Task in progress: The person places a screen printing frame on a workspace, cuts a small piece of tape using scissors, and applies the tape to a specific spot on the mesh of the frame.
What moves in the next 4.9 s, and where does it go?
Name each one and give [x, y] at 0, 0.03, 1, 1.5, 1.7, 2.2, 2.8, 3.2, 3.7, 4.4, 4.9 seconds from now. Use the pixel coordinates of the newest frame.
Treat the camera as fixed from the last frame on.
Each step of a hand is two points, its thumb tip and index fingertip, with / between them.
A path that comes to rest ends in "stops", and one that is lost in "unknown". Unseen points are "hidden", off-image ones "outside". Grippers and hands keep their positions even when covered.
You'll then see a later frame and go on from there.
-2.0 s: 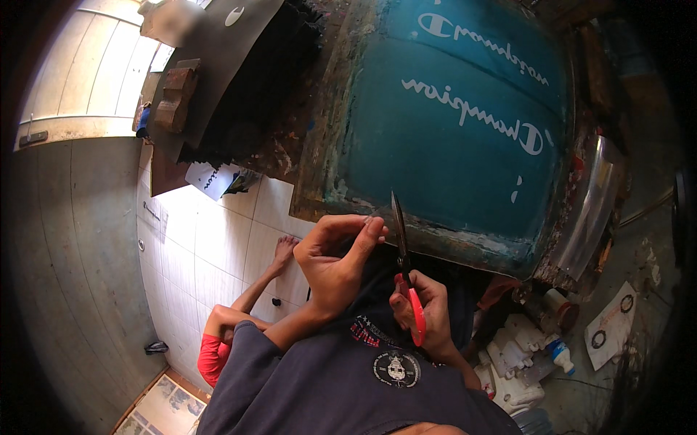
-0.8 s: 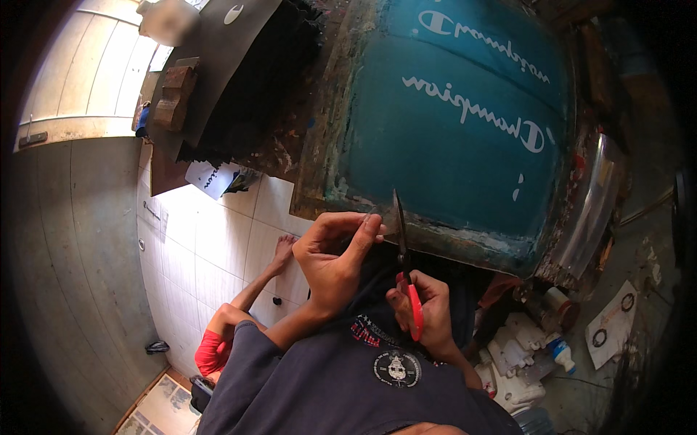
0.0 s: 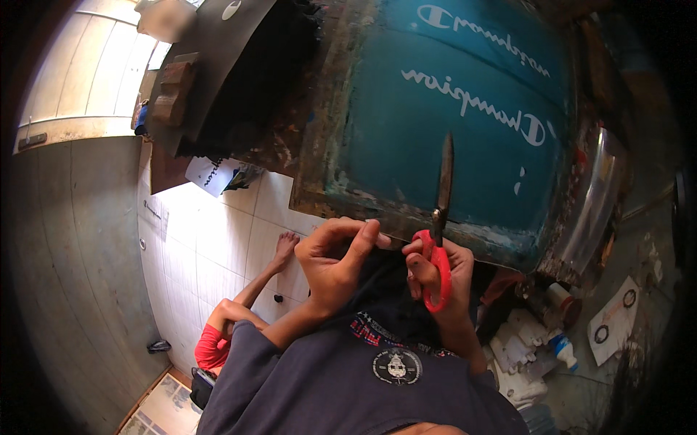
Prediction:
red-handled scissors: [438, 225] [435, 223] [439, 222] [443, 224] [455, 226] [527, 227] [563, 307] [579, 271] [594, 256] stops
small piece of clear tape: [395, 240] [396, 241] [400, 245] [416, 244] [434, 242] [504, 202] [490, 171] [500, 164] [506, 167] [507, 183] [510, 182]
left hand: [368, 225]/[371, 229] [370, 226]/[373, 230] [383, 230]/[384, 233] [401, 228]/[398, 226] [425, 227]/[418, 221] [499, 188]/[490, 183] [489, 155]/[485, 151] [492, 151]/[485, 146] [496, 162]/[491, 158] [502, 171]/[498, 157] [502, 169]/[498, 164]
right hand: [407, 254]/[407, 255] [405, 254]/[406, 254] [409, 256]/[408, 258] [422, 254]/[421, 256] [437, 257]/[435, 258] [512, 241]/[510, 241] [562, 310]/[564, 308] [575, 275]/[583, 276] [603, 282]/[609, 282] [509, 196]/[503, 194] [519, 199]/[516, 197]

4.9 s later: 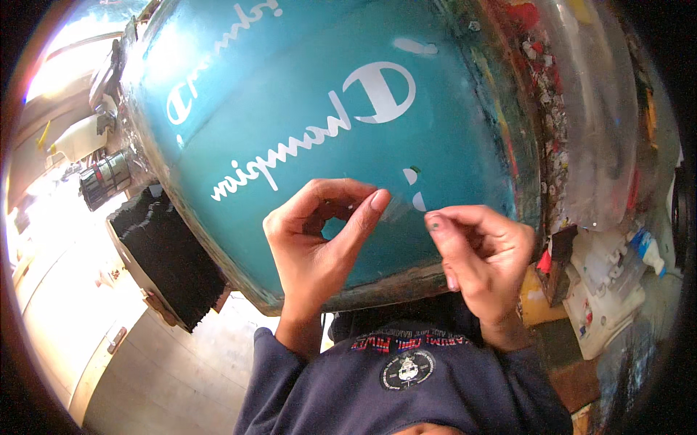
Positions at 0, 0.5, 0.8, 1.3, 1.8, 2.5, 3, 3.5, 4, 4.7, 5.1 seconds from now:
small piece of clear tape: [404, 207] [410, 195] [400, 193] [400, 190] [399, 189] [398, 187] [398, 186] [399, 185] [393, 201] [393, 209] [403, 198]
left hand: [379, 198]/[370, 194] [386, 178]/[376, 176] [384, 178]/[373, 174] [380, 176]/[371, 169] [385, 174]/[373, 171] [390, 171]/[375, 167] [389, 172]/[374, 169] [390, 171]/[374, 169] [388, 175]/[372, 176] [385, 193]/[375, 184] [385, 185]/[378, 176]
right hand: [431, 223]/[428, 217] [439, 229]/[435, 210] [431, 228]/[416, 208] [427, 224]/[412, 203] [426, 224]/[410, 203] [426, 221]/[411, 201] [425, 221]/[411, 201] [427, 219]/[412, 198] [422, 239]/[425, 215] [405, 218]/[394, 220] [406, 215]/[392, 211]

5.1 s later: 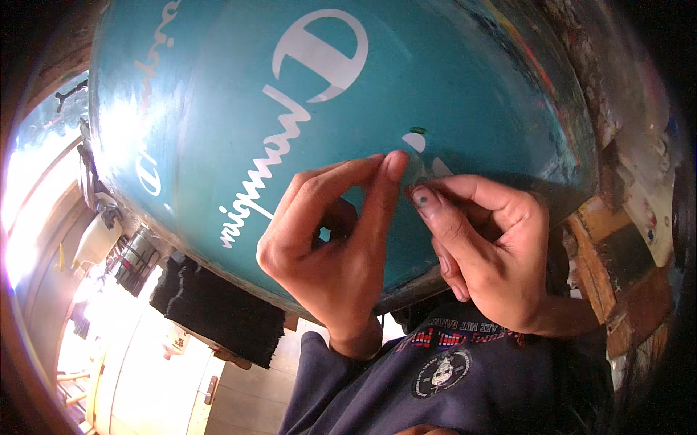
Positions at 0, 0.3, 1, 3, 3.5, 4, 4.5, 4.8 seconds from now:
small piece of clear tape: [413, 176] [407, 174] [404, 162] [404, 155] stops
left hand: [386, 167]/[370, 162] [380, 159]/[364, 156] [374, 150]/[359, 149] stops
right hand: [424, 199]/[407, 197] [424, 209]/[412, 210] [438, 199]/[426, 177] [437, 192]/[424, 171] [441, 189]/[429, 167] [440, 195]/[429, 173] [440, 190]/[427, 169] [441, 188]/[426, 166]

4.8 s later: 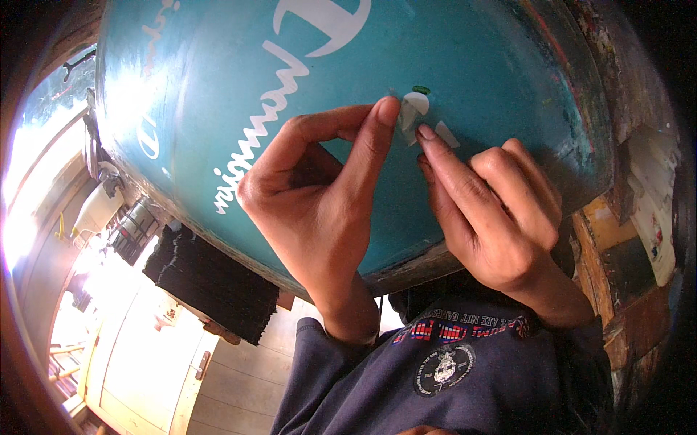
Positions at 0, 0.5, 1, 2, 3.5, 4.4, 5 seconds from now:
small piece of clear tape: [409, 119] [408, 119] [409, 117] [413, 117] [384, 111] stops
left hand: [380, 111]/[361, 108] [383, 111]/[364, 107] [384, 109]/[365, 106] [386, 106]/[363, 106] [396, 177]/[386, 127] [390, 176]/[377, 129] [392, 173]/[372, 131]

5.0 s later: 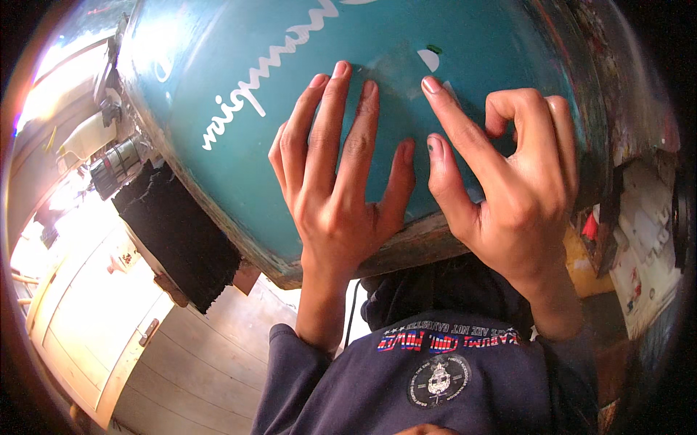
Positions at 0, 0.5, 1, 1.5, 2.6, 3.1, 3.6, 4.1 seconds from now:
left hand: [387, 138]/[378, 85] [391, 144]/[403, 96] [395, 140]/[385, 85] [385, 123]/[371, 66] [392, 140]/[361, 71] [391, 140]/[363, 69] [395, 138]/[359, 72] [395, 142]/[387, 87]
right hand: [457, 140]/[432, 89] [449, 113]/[412, 56] [463, 145]/[428, 89] [457, 146]/[423, 92] [459, 145]/[428, 86] [447, 131]/[416, 66] [463, 157]/[431, 95] [447, 181]/[438, 137]

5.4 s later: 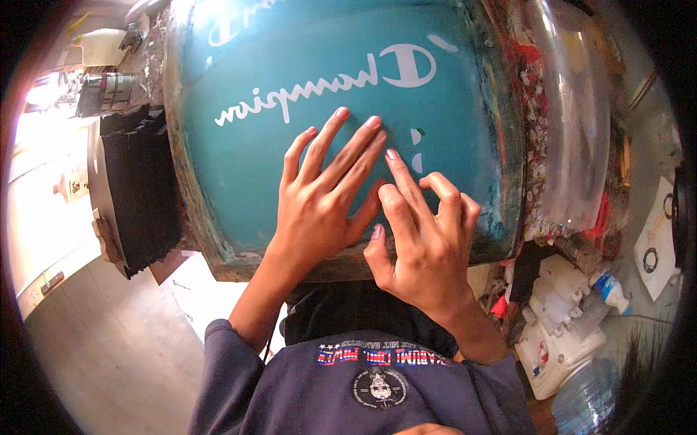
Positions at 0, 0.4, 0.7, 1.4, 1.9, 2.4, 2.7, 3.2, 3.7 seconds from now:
left hand: [372, 182]/[381, 136] [375, 181]/[375, 132] [377, 181]/[375, 128] [379, 180]/[375, 125] [378, 179]/[346, 112] unknown
right hand: [384, 229]/[389, 189] [396, 213]/[406, 172] [390, 206]/[402, 160] [379, 200]/[392, 150] [376, 202]/[386, 152] [374, 193]/[379, 144] [378, 199]/[382, 150] [396, 195]/[400, 130] [405, 200]/[401, 140]

